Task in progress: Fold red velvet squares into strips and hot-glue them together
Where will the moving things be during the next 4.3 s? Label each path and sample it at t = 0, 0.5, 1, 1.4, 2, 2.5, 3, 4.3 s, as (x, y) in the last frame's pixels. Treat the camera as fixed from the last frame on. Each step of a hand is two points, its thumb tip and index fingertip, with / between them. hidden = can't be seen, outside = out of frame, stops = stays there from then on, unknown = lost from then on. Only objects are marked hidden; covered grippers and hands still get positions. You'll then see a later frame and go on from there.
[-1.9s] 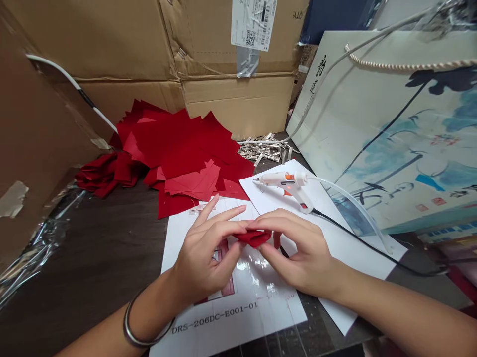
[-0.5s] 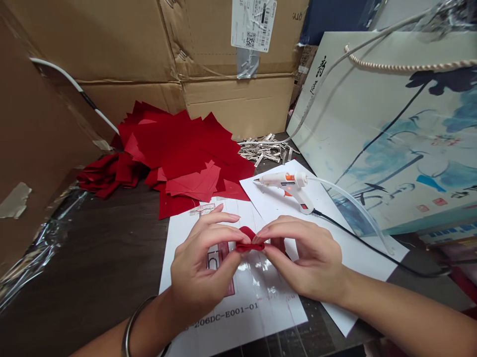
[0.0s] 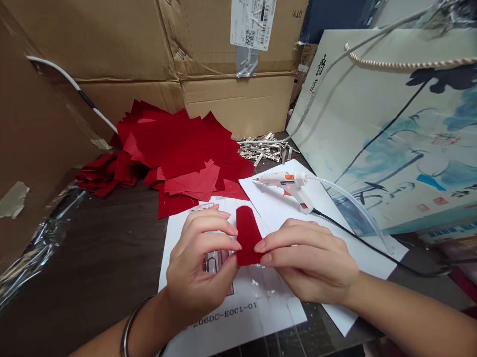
folded red velvet strip: (248, 237) (252, 224) (251, 254) (250, 257) (252, 269) (251, 265) (250, 260) (253, 271)
left hand: (232, 248)/(241, 254) (256, 249)/(261, 231) (244, 236)/(249, 243) (246, 239)/(248, 251) (246, 242)/(247, 255) (244, 239)/(247, 246) stops
right hand: (273, 252)/(261, 267) (257, 249)/(257, 240) (254, 232)/(250, 229) (252, 239)/(253, 245) (250, 243)/(254, 251) (248, 245)/(250, 252) (248, 241)/(251, 248) (253, 236)/(253, 247)

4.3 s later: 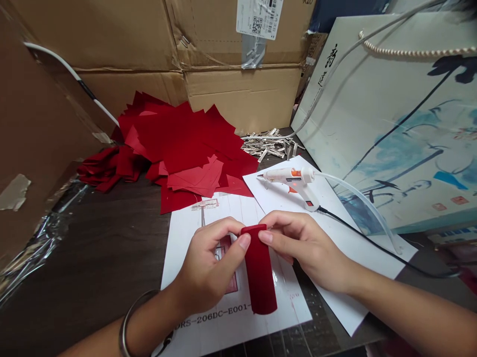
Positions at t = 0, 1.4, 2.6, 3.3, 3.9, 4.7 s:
folded red velvet strip: (259, 269) (250, 254) (257, 263) (254, 242) (252, 255) (249, 272)
left hand: (247, 236)/(253, 246) (250, 236)/(252, 241) (253, 250)/(263, 254) (247, 245)/(261, 234) (244, 240)/(269, 228) unknown
right hand: (260, 233)/(259, 244) (257, 236)/(260, 242) (263, 252)/(262, 254) (260, 248)/(256, 241) (253, 254)/(248, 255) (247, 271)/(244, 285)

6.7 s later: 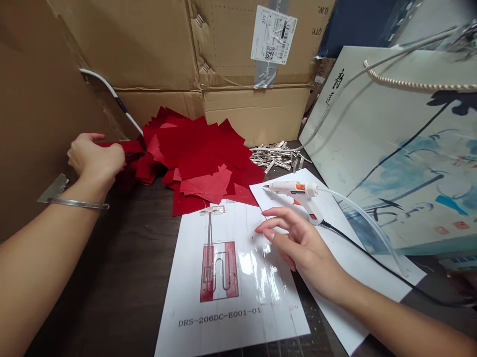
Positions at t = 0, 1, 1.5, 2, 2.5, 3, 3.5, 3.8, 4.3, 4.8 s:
red velvet square: (203, 187) (203, 187) (208, 187) (257, 202) (257, 229) (260, 225) (263, 215) (257, 226) (256, 233) (261, 239)
right hand: (266, 229)/(263, 218) (254, 241)/(252, 238) (253, 240)/(252, 239) (266, 222)/(264, 201) (268, 221)/(256, 209) (268, 219)/(257, 210) (268, 219)/(265, 222) (256, 241)/(253, 239) (257, 234)/(252, 226) (266, 230)/(263, 226)

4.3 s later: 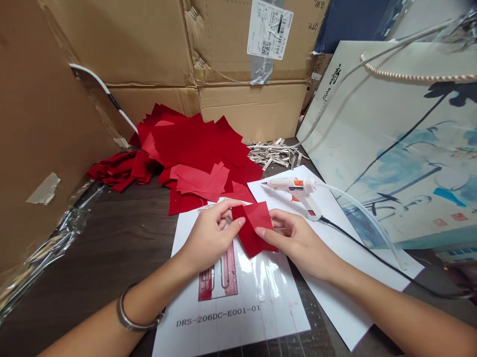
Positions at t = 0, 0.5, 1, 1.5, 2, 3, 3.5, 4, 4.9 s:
left hand: (245, 219)/(246, 208) (244, 230)/(242, 231) (251, 240)/(253, 234) (250, 238)/(253, 228) stops
right hand: (256, 230)/(251, 223) (265, 227)/(262, 224) (270, 240)/(260, 221) (269, 242)/(253, 224) (280, 234)/(266, 218) (264, 241)/(255, 216) (285, 221)/(267, 212) (273, 226)/(260, 212) (273, 233)/(264, 217)

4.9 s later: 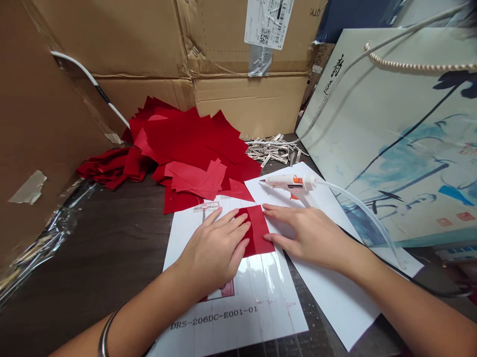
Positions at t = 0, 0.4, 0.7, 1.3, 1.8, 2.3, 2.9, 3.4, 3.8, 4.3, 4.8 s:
left hand: (244, 238)/(252, 226) (244, 238)/(252, 226) (245, 238)/(252, 227) (244, 238)/(253, 225) (247, 242)/(253, 223) (248, 244)/(250, 222) (252, 249)/(247, 218) (252, 250)/(245, 226) stops
right hand: (271, 232)/(262, 215) (276, 227)/(262, 225) (268, 231)/(259, 227) (264, 240)/(251, 221) (264, 239)/(251, 220) (261, 239)/(250, 232) (275, 245)/(247, 240) (278, 227)/(257, 221) (266, 233)/(253, 226) (266, 233)/(253, 224) (267, 231)/(255, 220)

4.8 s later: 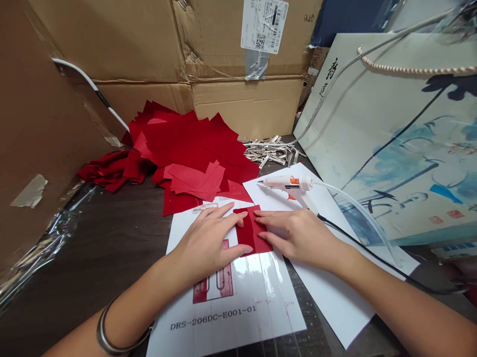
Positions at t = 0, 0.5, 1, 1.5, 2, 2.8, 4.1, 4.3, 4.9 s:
left hand: (250, 250)/(243, 224) (250, 248)/(245, 221) (250, 247)/(246, 220) (251, 249)/(246, 222) (243, 244)/(246, 223) (248, 247)/(246, 221) (241, 222)/(238, 196) (239, 213)/(236, 189) (228, 199)/(232, 183)
right hand: (265, 232)/(253, 220) (264, 233)/(252, 222) (265, 233)/(251, 222) (262, 241)/(245, 240) (270, 246)/(253, 242) (273, 260)/(266, 272) (266, 253)/(238, 251) (264, 253)/(238, 252) (266, 256)/(237, 255)

